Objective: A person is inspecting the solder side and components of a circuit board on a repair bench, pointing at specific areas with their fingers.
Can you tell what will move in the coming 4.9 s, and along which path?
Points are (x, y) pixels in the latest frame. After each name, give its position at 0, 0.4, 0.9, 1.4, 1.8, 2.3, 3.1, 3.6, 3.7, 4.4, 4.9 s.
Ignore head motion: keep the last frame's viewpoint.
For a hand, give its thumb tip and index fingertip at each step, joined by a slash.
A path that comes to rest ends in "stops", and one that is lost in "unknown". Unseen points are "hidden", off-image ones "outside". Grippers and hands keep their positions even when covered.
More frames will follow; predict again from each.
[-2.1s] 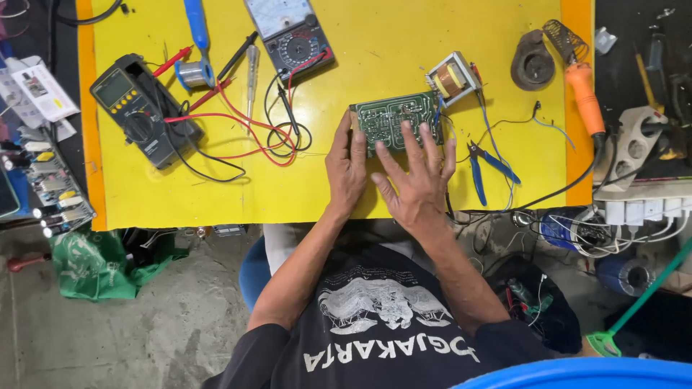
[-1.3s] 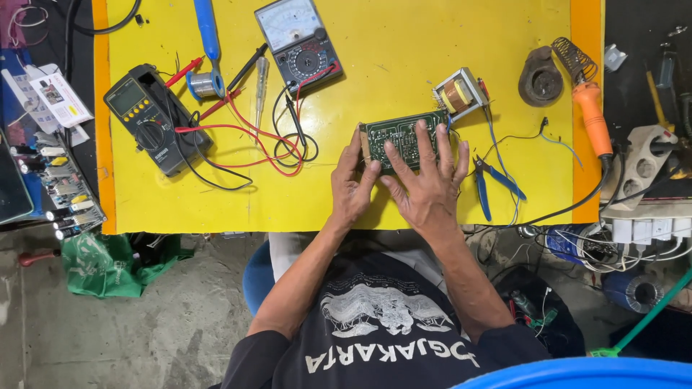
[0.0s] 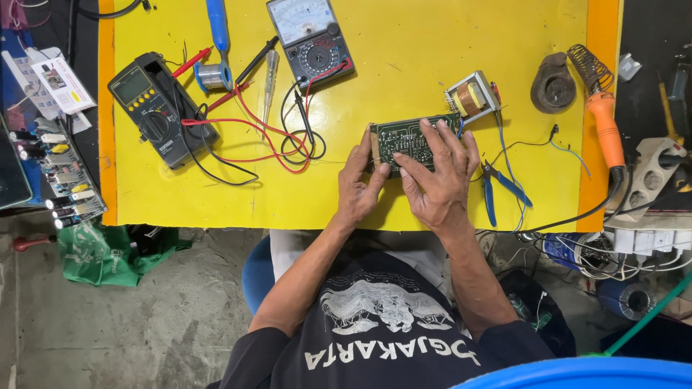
left hand: (385, 165)/(367, 127) (385, 166)/(367, 128) (386, 168)/(369, 131) (387, 166)/(369, 126) (376, 154)/(367, 125) stops
right hand: (401, 168)/(395, 156) (397, 172)/(388, 155) (402, 169)/(389, 150) (400, 173)/(405, 146) (387, 174)/(413, 124) stops

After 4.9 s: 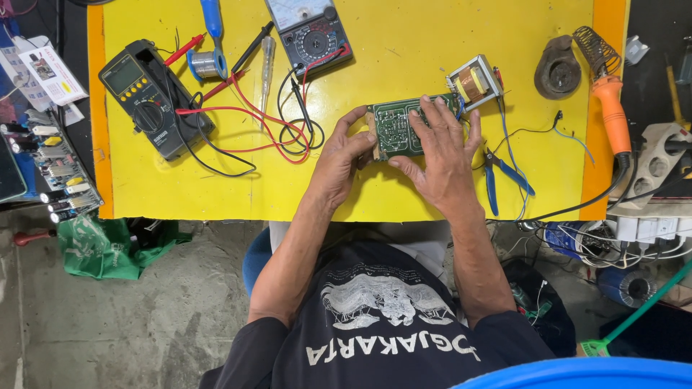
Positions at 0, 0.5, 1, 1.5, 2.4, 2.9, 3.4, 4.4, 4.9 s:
black power plug with cord: hidden hidden hidden hidden outside (687, 179) (672, 167) stops
left hand: (376, 139)/(366, 109) (376, 140)/(366, 110) (376, 140)/(366, 114) (374, 143)/(368, 127) (325, 124)/(323, 118) (326, 129)/(326, 122) (327, 127)/(327, 119) stops
right hand: (385, 161)/(410, 116) (385, 162)/(410, 116) (375, 215)/(383, 191) (407, 280)/(404, 265) outside (672, 174)/(686, 165) (660, 166)/(679, 161) (651, 170)/(674, 163) (651, 167)/(674, 163)

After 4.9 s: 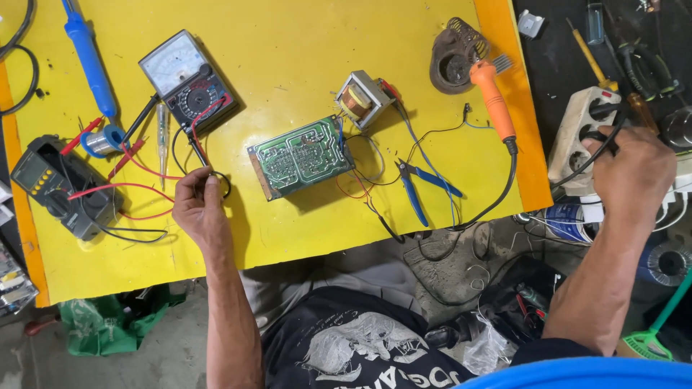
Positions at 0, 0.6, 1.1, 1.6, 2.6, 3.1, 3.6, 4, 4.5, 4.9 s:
black power plug with cord: (594, 138) (577, 145) stops
left hand: (211, 178)/(209, 170) (207, 185)/(197, 173) (216, 188)/(203, 173) (212, 188)/(201, 173) (212, 188)/(200, 173) (275, 207)/(267, 173) (290, 196)/(278, 167) (294, 196)/(278, 165) (289, 200)/(236, 164) (295, 206)/(243, 168)
right hand: (585, 142)/(605, 132) (654, 195)/(652, 200) (317, 215)/(322, 205) (316, 209)/(322, 200) (320, 212)/(325, 202) (301, 239)/(304, 225) (300, 257)/(301, 247) (303, 249)/(304, 239) (313, 218)/(322, 200) (311, 215)/(319, 197)

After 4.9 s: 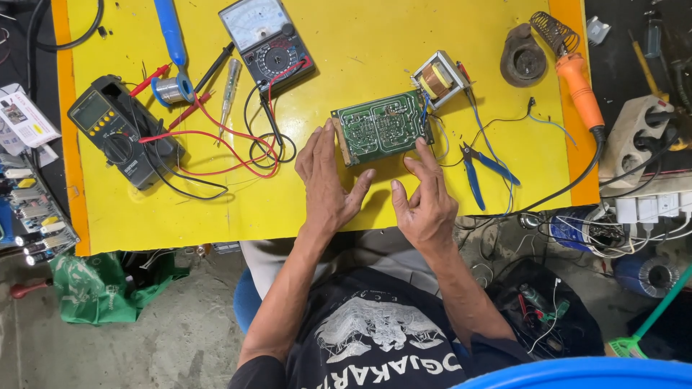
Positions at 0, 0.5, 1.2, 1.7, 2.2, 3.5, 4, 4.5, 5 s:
left hand: (373, 174)/(331, 127) (371, 174)/(329, 129) (371, 167)/(325, 113) (374, 167)/(329, 108) (373, 167)/(330, 110) (374, 168)/(329, 110) (374, 168)/(328, 110) (364, 179)/(314, 122) (350, 189)/(309, 139)

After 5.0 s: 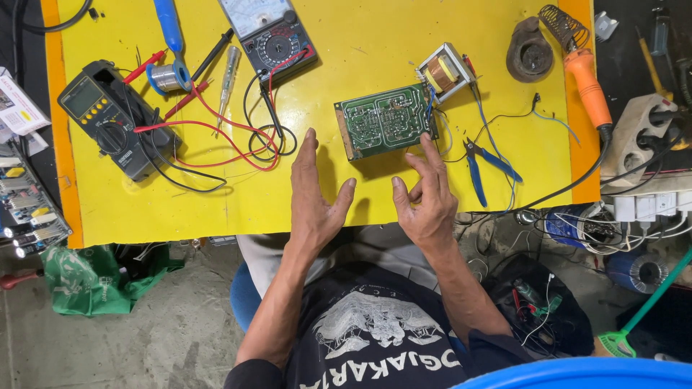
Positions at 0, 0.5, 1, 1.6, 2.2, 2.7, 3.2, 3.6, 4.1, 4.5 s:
left hand: (353, 183)/(312, 132) (355, 183)/(316, 134) (356, 184)/(318, 135) (359, 184)/(324, 134) (373, 197)/(337, 146) stops
right hand: (399, 177)/(410, 160) (400, 178)/(409, 159) (398, 178)/(408, 159) (390, 186)/(398, 168) (401, 179)/(411, 160) (406, 176)/(417, 158) (401, 178)/(411, 159) stops

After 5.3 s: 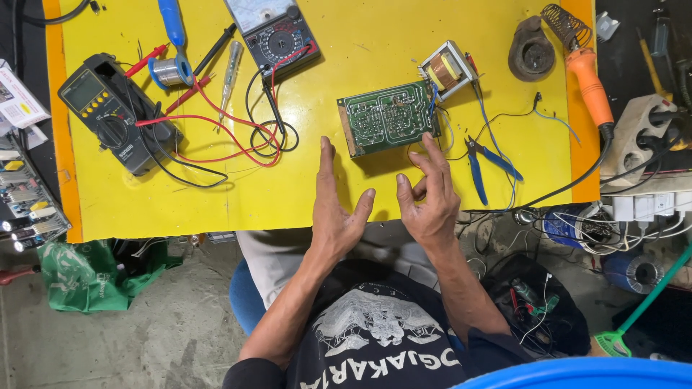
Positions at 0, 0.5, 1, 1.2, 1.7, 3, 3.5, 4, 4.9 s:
left hand: (371, 191)/(324, 141) (369, 192)/(325, 142) (372, 193)/(329, 144) (372, 194)/(331, 143) (367, 178)/(351, 146) (358, 195)/(337, 161) (357, 200)/(338, 166) (356, 202)/(337, 168) (355, 206)/(338, 172)
right hand: (404, 175)/(413, 157) (404, 175)/(412, 157) (403, 175)/(412, 157) (402, 175)/(411, 157) (396, 189)/(401, 172) (403, 173)/(411, 156) (398, 173)/(404, 156) (388, 176)/(393, 161) (406, 169)/(410, 155)

